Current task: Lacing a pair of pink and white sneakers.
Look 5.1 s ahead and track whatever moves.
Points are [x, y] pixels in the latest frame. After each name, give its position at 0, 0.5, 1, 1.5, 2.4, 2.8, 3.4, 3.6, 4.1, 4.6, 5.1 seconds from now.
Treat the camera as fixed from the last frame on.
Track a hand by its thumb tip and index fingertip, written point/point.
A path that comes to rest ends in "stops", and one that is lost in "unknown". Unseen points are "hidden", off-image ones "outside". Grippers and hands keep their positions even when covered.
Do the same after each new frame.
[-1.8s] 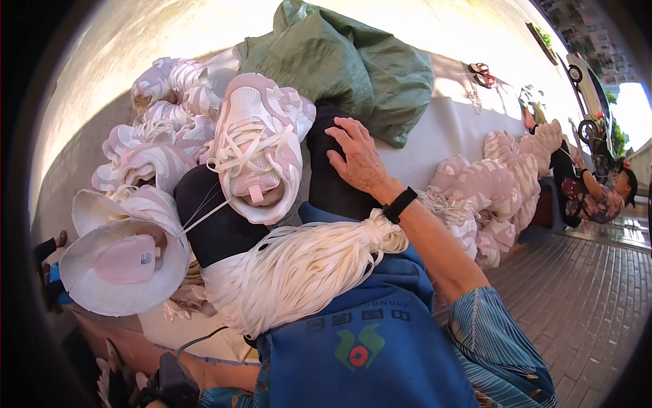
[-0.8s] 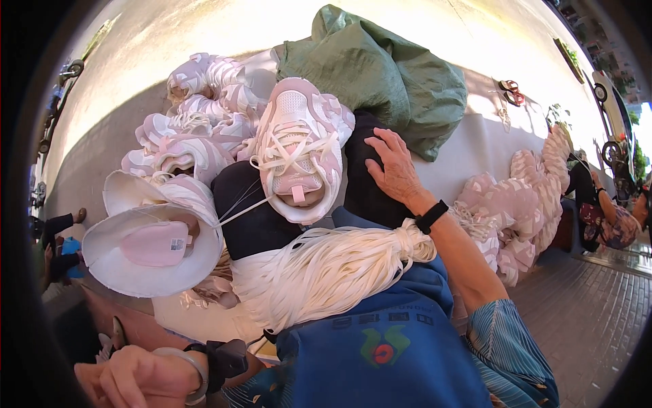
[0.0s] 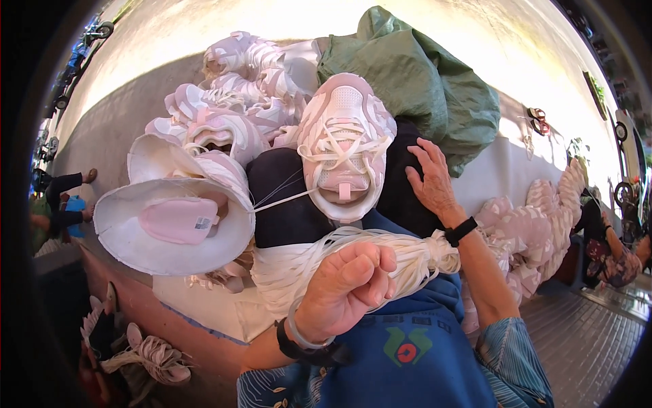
laced pink and white sneaker upper: [343, 149] [343, 149] [343, 149] [343, 149] [343, 149] [345, 143] [359, 158] [352, 174] [297, 210] [178, 224] [207, 229]
left hand: [358, 261]/[375, 266] [362, 261]/[386, 264] [358, 256]/[378, 267] [348, 245]/[355, 276] [343, 237]/[335, 219] [361, 230]/[351, 201] [351, 237]/[346, 228] [329, 262]/[333, 251] [205, 283]/[190, 271] [183, 244]/[186, 222] [168, 341]/[130, 320]
right hand: [411, 171]/[412, 148] [411, 172]/[413, 149] [410, 171]/[412, 148] [411, 171]/[413, 148] [374, 208]/[381, 209] [384, 158]/[384, 155] [376, 156]/[377, 158] [373, 165]/[361, 164] [298, 251]/[282, 220] [196, 256]/[192, 220] [222, 291]/[201, 254]

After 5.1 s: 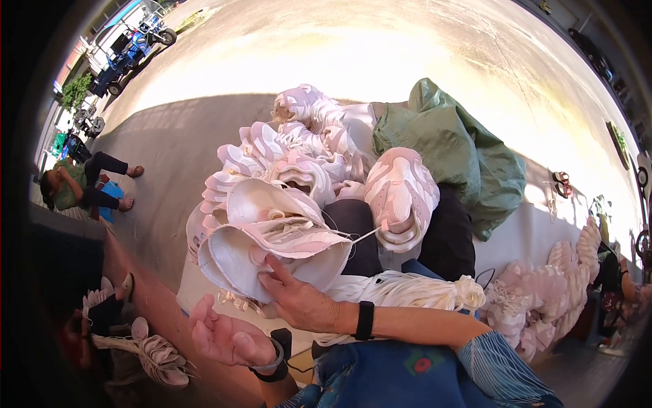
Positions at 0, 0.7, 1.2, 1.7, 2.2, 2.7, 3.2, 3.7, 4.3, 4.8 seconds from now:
laced pink and white sneaker upper: [285, 250] [278, 240] [333, 242] stops
unlaced pink and white sneaker upper: [400, 199] [409, 194] [398, 192] [388, 187] [405, 205] [411, 205] [406, 197] [406, 199] [405, 195] [401, 204]
left hand: [230, 329]/[194, 303] [266, 262]/[254, 244] [366, 195]/[358, 186] [357, 198]/[350, 192] [384, 214]/[377, 198] [397, 248]/[419, 220] [408, 244]/[423, 215] [403, 241]/[407, 202] [407, 241]/[417, 212] [396, 234]/[388, 199]
right hand: [277, 306]/[266, 272] [377, 223]/[383, 206] [386, 228]/[403, 199] [396, 225]/[406, 199] [419, 231]/[425, 211] [424, 232]/[429, 216] [418, 234]/[426, 217] [419, 231]/[424, 215] [423, 238]/[426, 221] [419, 230]/[425, 214]

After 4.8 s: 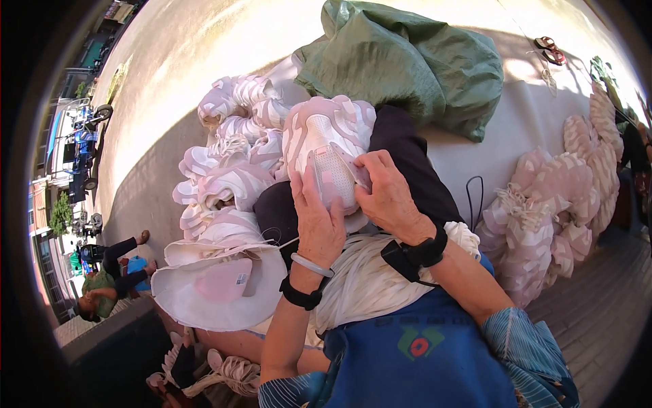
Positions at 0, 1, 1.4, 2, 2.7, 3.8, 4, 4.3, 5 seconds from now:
white shoelace: hidden hidden hidden hidden hidden [468, 235] [471, 226] [514, 197] [575, 71]
left hand: [336, 200]/[306, 168] [338, 218]/[338, 172] [353, 221]/[356, 195] [352, 206]/[338, 157] [323, 191]/[306, 171] [443, 278]/[442, 230] [442, 276]/[443, 227] [444, 271]/[441, 225] [440, 237]/[435, 201]
right hand: [362, 183]/[360, 163] [460, 227]/[456, 223] [431, 203]/[431, 194] [348, 167]/[358, 155] [352, 177]/[355, 160] [473, 241]/[469, 235] [477, 224]/[475, 219] [551, 166]/[548, 169] [606, 71]/[597, 61]

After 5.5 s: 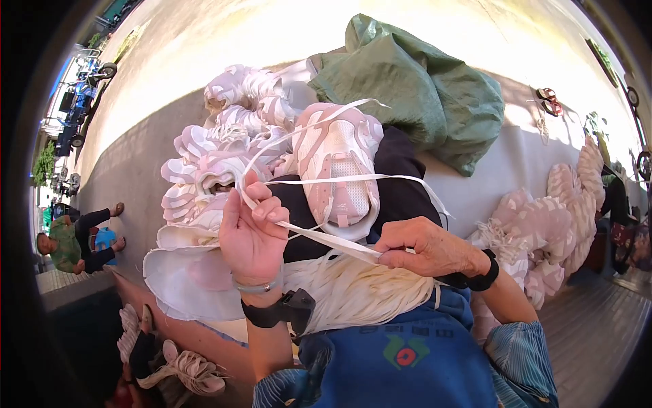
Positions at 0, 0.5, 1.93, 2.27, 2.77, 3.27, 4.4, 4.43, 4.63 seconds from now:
white shoelace: [306, 233] [328, 214] [342, 217] [335, 212] [373, 221] [355, 226] stops
left hand: [232, 190]/[259, 168] [309, 241]/[324, 246] [335, 222]/[348, 209] [332, 227]/[333, 220] [332, 232]/[342, 225] [321, 177]/[320, 168] [338, 160]/[330, 155] stops
right hand: [383, 262]/[378, 256] [319, 235]/[301, 231] [335, 243]/[344, 235] [346, 230]/[341, 218] [394, 176]/[381, 188] [360, 155]/[360, 149] [355, 157]/[363, 154] stops

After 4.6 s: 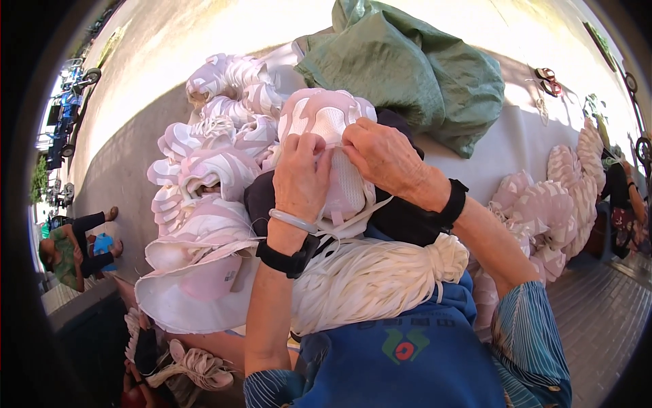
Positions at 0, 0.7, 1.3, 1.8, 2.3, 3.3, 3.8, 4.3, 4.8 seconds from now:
right hand: [348, 148]/[356, 144] [353, 147]/[355, 141] [352, 146]/[353, 140] [355, 148]/[352, 143] [349, 147]/[348, 140] [346, 149]/[344, 144] [342, 149]/[341, 143] [341, 149]/[343, 144] [340, 150]/[338, 140]

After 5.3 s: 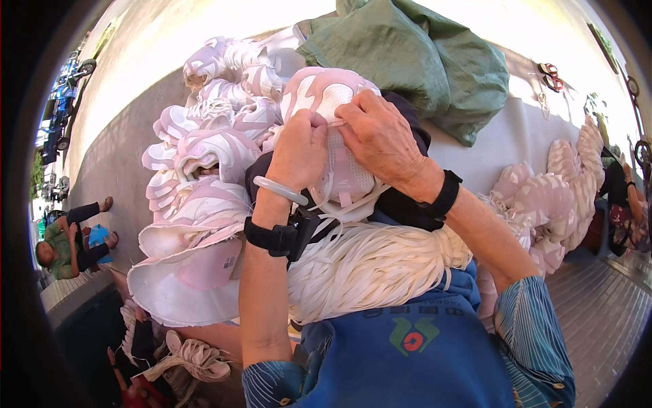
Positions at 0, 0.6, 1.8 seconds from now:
white shoelace: [348, 208] [342, 214] [320, 205]
left hand: [322, 125]/[318, 126] [297, 133]/[298, 128] [298, 157]/[303, 151]
right hand: [347, 128]/[346, 120] [337, 137]/[336, 133] [340, 242]/[341, 238]

